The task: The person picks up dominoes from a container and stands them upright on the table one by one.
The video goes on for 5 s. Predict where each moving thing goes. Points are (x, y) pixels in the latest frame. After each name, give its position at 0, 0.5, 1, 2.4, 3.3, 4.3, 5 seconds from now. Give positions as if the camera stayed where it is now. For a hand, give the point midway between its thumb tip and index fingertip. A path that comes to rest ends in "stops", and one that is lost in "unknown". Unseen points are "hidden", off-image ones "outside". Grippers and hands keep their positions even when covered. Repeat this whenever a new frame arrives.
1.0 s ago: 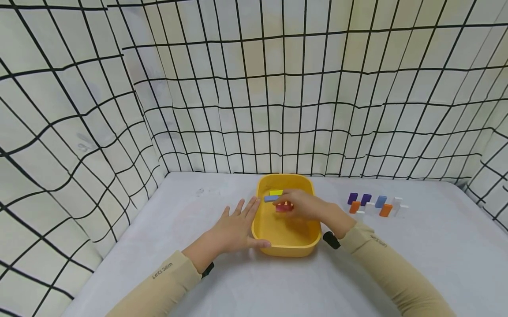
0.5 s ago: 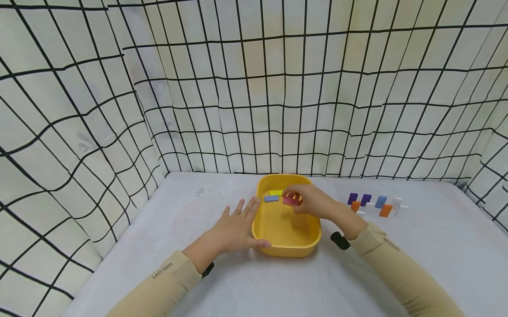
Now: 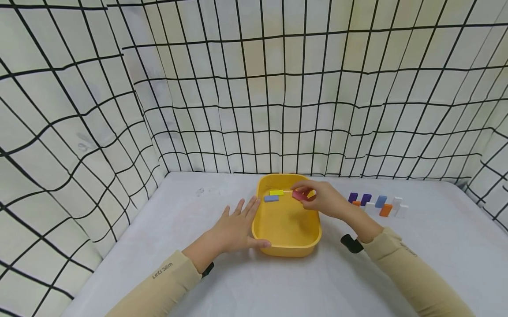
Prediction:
pink domino: (299, 196) (313, 195) (335, 196) (378, 205) (376, 216) stops
right hand: (286, 197) (299, 197) (321, 198) (367, 202) (362, 213) (362, 215) (366, 199)

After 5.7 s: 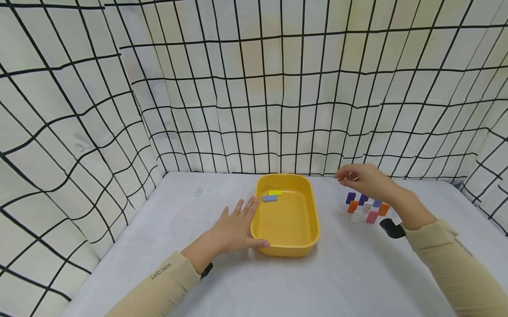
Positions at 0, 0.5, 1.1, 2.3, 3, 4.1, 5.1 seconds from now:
light blue domino: (270, 198) (270, 198) (270, 198) (268, 202) (269, 203) (272, 199) (278, 188)
right hand: (326, 182) (296, 175) (262, 187) (260, 200) (262, 203) (263, 197) (268, 185)

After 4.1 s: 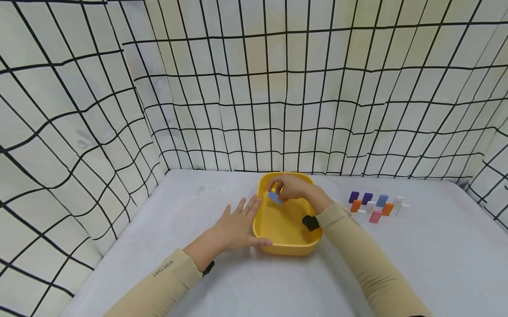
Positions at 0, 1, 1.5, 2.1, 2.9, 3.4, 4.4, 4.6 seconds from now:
light blue domino: (275, 197) (280, 186) (292, 184) (313, 183) (347, 187) (374, 189) (396, 206) (394, 208)
right hand: (266, 195) (271, 183) (283, 182) (304, 182) (335, 185) (362, 188) (383, 203) (382, 205)

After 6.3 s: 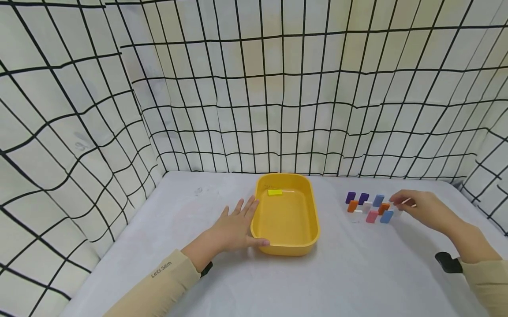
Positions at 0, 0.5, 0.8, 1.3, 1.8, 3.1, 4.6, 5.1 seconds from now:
right hand: (381, 206) (365, 194) (346, 190) (316, 182) (293, 174) (262, 179) (265, 195) (267, 196)

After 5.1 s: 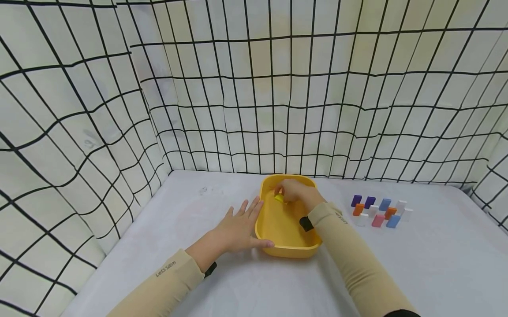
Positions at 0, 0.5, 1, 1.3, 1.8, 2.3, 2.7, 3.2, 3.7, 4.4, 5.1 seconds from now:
yellow domino: (279, 198) (280, 199) (282, 200) (282, 196) (283, 188) (289, 184) (296, 184) (305, 184) (318, 189) (350, 191) (381, 199)
right hand: (272, 197) (273, 200) (273, 196) (271, 192) (272, 186) (279, 181) (285, 181) (294, 182) (308, 186) (336, 190) (371, 197)

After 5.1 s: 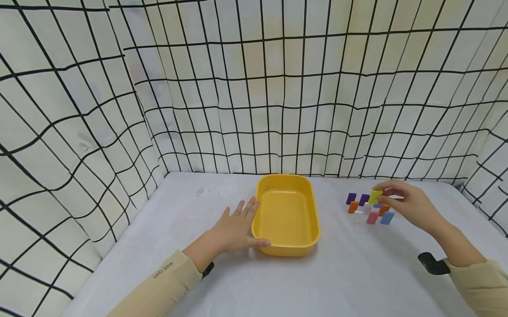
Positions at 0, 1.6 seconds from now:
yellow domino: (375, 196) (406, 218)
right hand: (365, 195) (395, 215)

